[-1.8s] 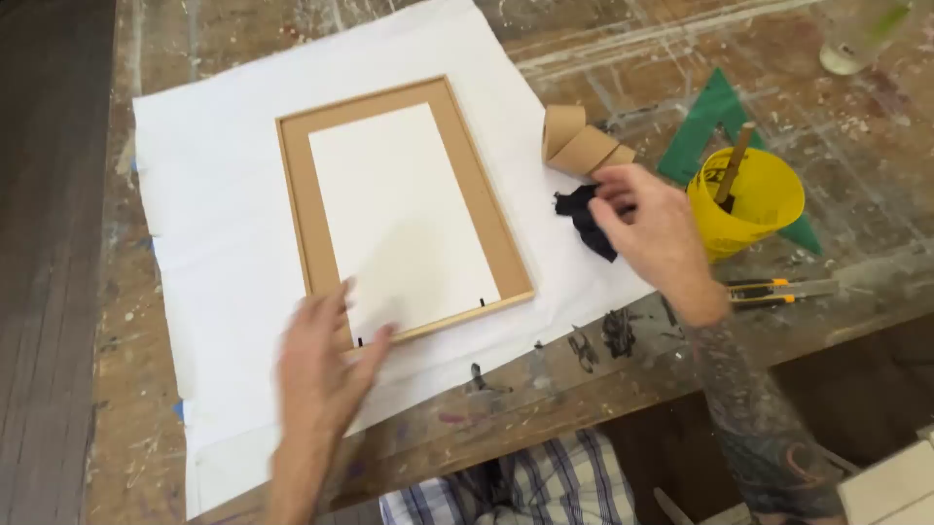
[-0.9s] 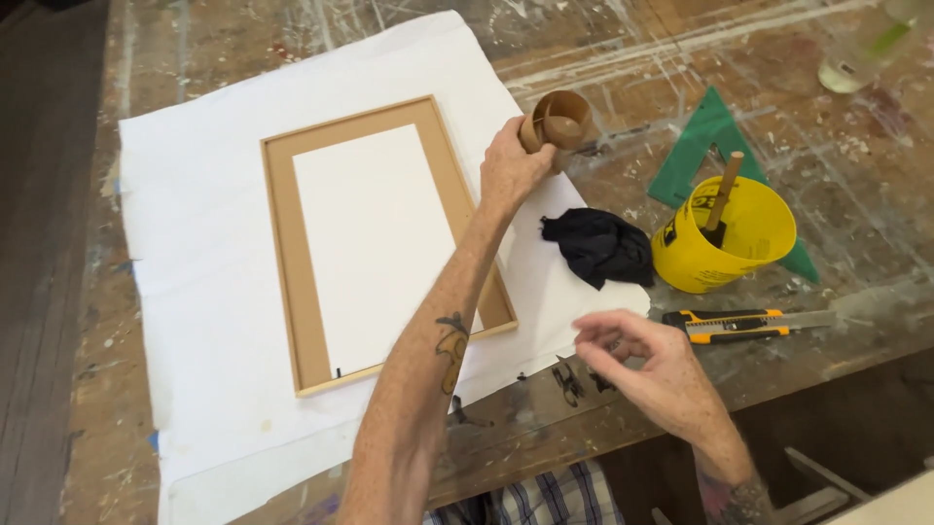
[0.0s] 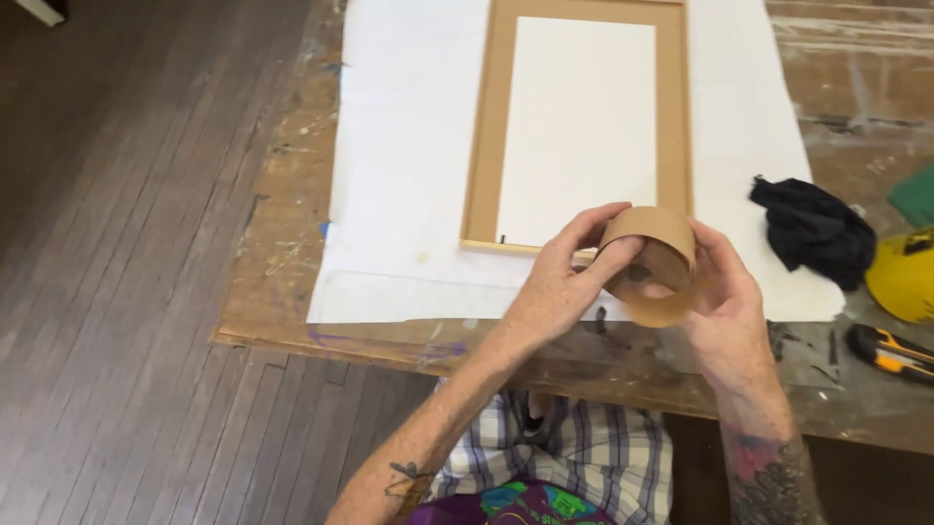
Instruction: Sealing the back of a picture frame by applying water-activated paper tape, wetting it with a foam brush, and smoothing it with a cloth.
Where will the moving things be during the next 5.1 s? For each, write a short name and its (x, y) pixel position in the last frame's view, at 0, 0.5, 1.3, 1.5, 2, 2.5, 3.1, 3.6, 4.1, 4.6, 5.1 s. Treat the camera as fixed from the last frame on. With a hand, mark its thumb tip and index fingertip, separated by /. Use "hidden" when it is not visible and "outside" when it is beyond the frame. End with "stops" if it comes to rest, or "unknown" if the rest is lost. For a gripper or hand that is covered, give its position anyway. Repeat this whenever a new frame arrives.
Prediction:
roll of brown paper tape: (648, 255) (650, 244) (686, 229) (694, 232) (707, 241) (704, 241) (696, 234) (716, 234) (742, 229) (738, 231) (730, 228)
left hand: (634, 241)/(635, 211) (446, 184)/(480, 178) (469, 243)/(465, 217) (464, 243)/(461, 218) (458, 242)/(461, 223) (453, 233)/(454, 216) (456, 235)/(459, 224) (460, 235)/(468, 220) stops
right hand: (645, 295)/(676, 221) (636, 284)/(665, 221) (680, 264)/(705, 206) (683, 262)/(715, 205) (714, 268)/(722, 217) (707, 271)/(722, 219) (692, 267)/(713, 216) (710, 281)/(720, 224) (728, 278)/(742, 220) (729, 281)/(740, 222) (723, 281)/(732, 220)

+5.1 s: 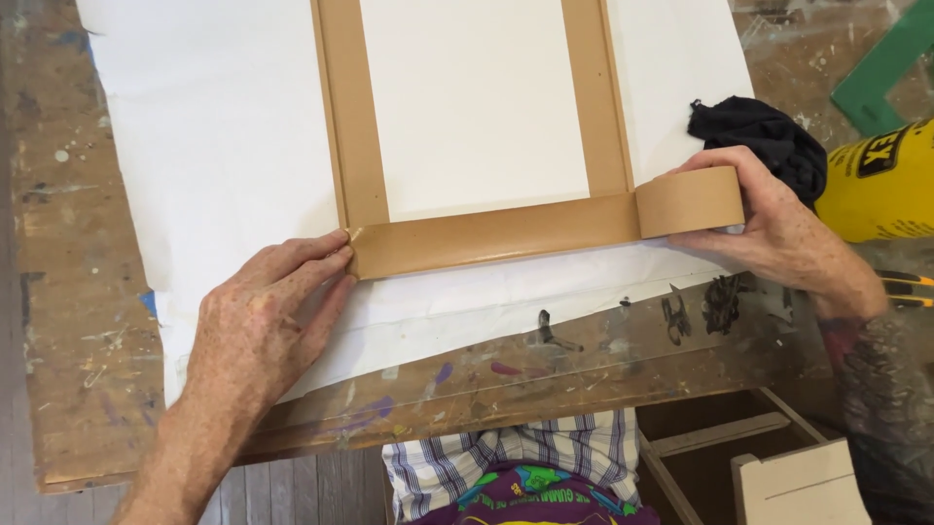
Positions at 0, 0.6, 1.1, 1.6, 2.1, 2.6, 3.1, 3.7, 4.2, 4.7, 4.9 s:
roll of brown paper tape: (689, 201) (694, 205) (731, 218) (751, 224) (741, 252) (799, 235) stops
left hand: (347, 276)/(351, 255) (352, 283)/(351, 261) (480, 233)/(480, 190) (623, 228)/(616, 205) (695, 408)/(681, 372) (760, 318)/(739, 272) (747, 268)/(724, 245) (758, 298)/(750, 283) (752, 292)/(764, 289) (727, 302)/(741, 283) (731, 306)/(738, 301)
right hand: (679, 248)/(681, 171) (677, 247)/(673, 180) (687, 255)/(689, 168) (729, 234)/(741, 159) (745, 243)/(738, 186) (761, 311)/(763, 277) (757, 263)/(753, 242) (763, 282)/(767, 274) (762, 302)/(767, 288) (759, 315)/(767, 303) (751, 309)/(764, 301)

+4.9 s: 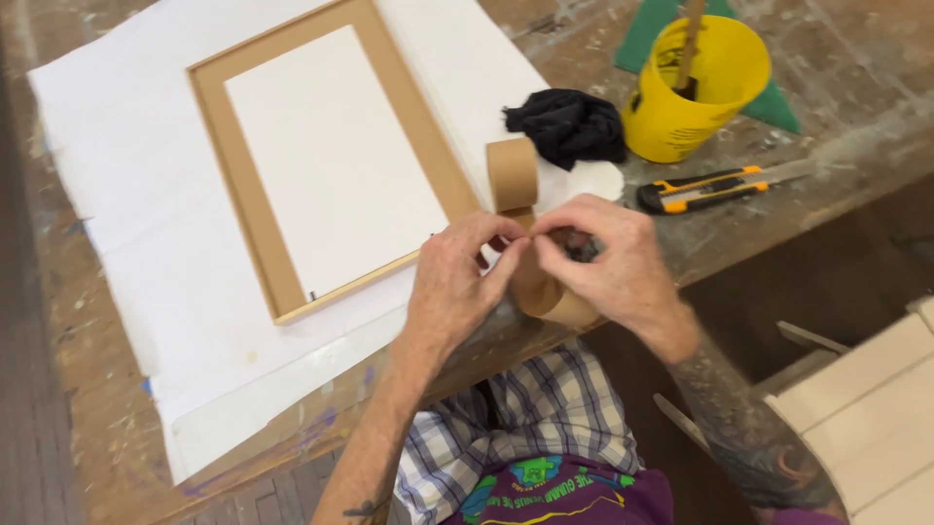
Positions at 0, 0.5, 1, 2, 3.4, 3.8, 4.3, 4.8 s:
cut strip of brown paper tape: hidden hidden hidden hidden (565, 287) (565, 289) (560, 289) (532, 200)
black and orange utility knife: (711, 188) (695, 193) (852, 224) (699, 184) (659, 188) (661, 188) (825, 157) (678, 193)
left hand: (523, 244)/(524, 238) (505, 262)/(506, 257) (514, 275)/(505, 237) (521, 281)/(515, 239) (554, 266)/(551, 250) (554, 264)/(510, 282) (550, 270)/(558, 226) (514, 183)/(470, 95)
right hand: (529, 240)/(530, 230) (701, 221)/(688, 169) (890, 165)/(847, 187) (681, 179)/(686, 168) (648, 187)/(638, 178) (653, 185)/(656, 171) (774, 150)/(771, 148) (681, 226)/(654, 174)

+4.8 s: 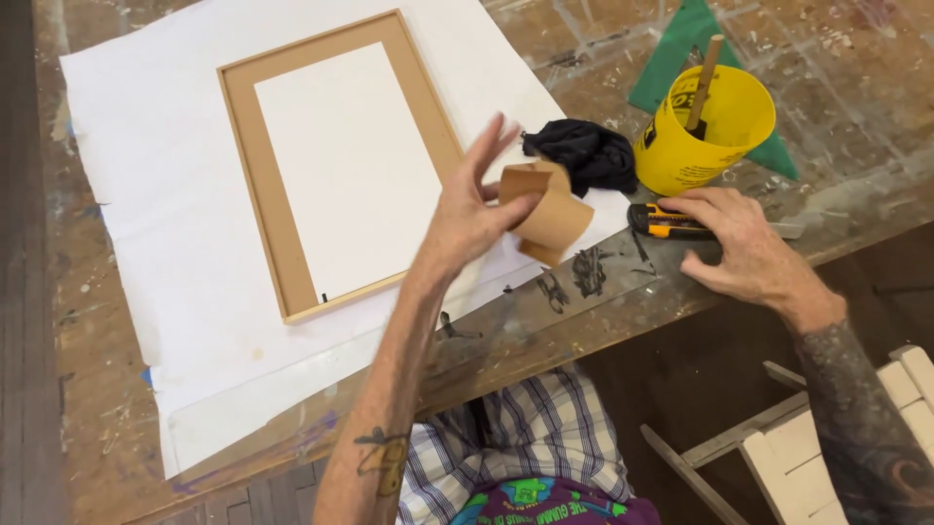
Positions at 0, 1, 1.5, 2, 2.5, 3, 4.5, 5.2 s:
roll of brown paper tape: (547, 172) (490, 107) (498, 101) stops
cut strip of brown paper tape: (550, 219) (464, 307) (490, 326) (491, 342) (496, 374) (493, 330) (523, 331) (430, 330)
left hand: (535, 201)/(499, 115) (439, 283)/(419, 271) (474, 306)/(422, 290) (437, 298)/(451, 291) (457, 312)/(467, 304) (407, 312)/(413, 298) (424, 303)/(434, 288) (314, 383)/(320, 355)
right hand: (687, 256)/(664, 204) (500, 88)/(507, 67) (480, 292)/(454, 273) (464, 293)/(461, 281) (454, 351)/(449, 324) (511, 374)/(520, 346) (532, 375)/(549, 354) (534, 303)/(519, 272)

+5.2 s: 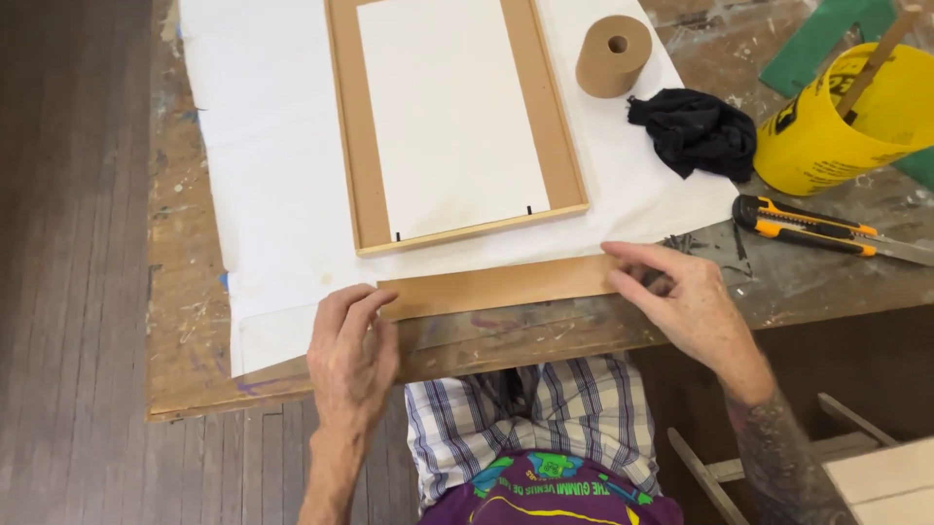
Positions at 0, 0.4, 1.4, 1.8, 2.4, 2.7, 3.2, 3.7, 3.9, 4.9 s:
cut strip of brown paper tape: (499, 287) (482, 284) (482, 284) (482, 284) (510, 296) (526, 301) (507, 297) (501, 298) (497, 300) (489, 302)
foam brush with wooden handle: (874, 66) (874, 66) (900, 85) (814, 148) (683, 242) (517, 280) (494, 292) (471, 297) (500, 295) (639, 272)
left hand: (380, 315)/(392, 290) (724, 234)/(711, 132) (850, 171)/(866, 59) (911, 175)/(857, 35) (423, 307)/(420, 270) (440, 331)/(440, 296) (423, 332)/(424, 310) (414, 327)/(416, 310) (415, 327)/(418, 312) (407, 327)/(407, 318)
right hand: (614, 280)/(604, 245) (932, 109)/(930, 112) (881, 85)/outside unknown

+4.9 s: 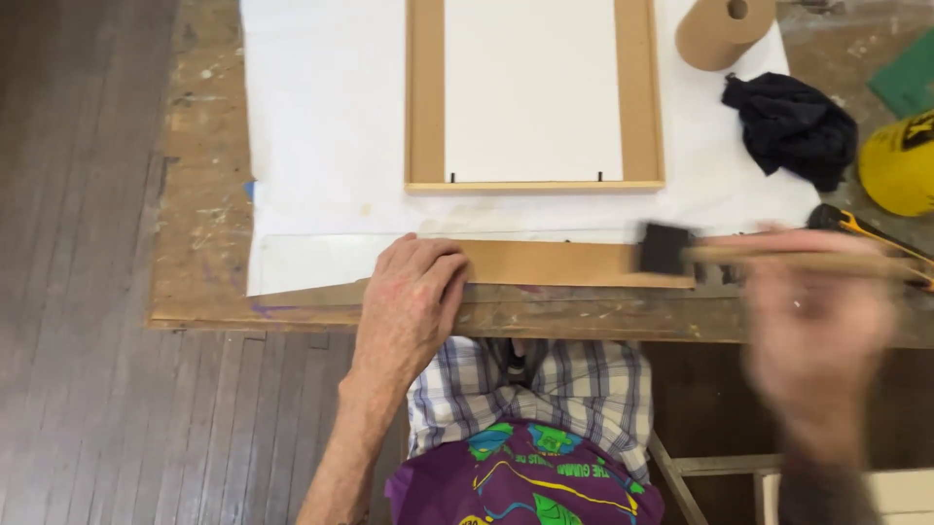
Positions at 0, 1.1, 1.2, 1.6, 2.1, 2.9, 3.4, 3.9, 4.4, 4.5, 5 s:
cut strip of brown paper tape: (555, 262) (578, 265) (573, 264) (518, 265) (664, 255) (527, 271) (557, 267) (586, 270) (589, 254) (572, 251) (496, 169)
foam brush with wooden handle: (752, 258) (874, 241) (842, 214) (518, 256) (391, 263) (381, 245) (692, 180) outside hidden hidden hidden
left hand: (462, 274)/(464, 265) (488, 285)/(489, 269) (530, 312)/(539, 299) (655, 337)/(596, 286) (643, 335)/(595, 327) (639, 332)/(593, 312) (612, 314)/(593, 279) (588, 290)/(589, 245) (559, 271)/(555, 217) (541, 269)/(532, 211) (453, 274)/(398, 207)
right hand: (759, 258)/(760, 245) (879, 226)/(895, 216) (841, 201)/(844, 193) (517, 264)/(525, 238) (399, 276)/(407, 245) (407, 255)/(402, 241) unknown

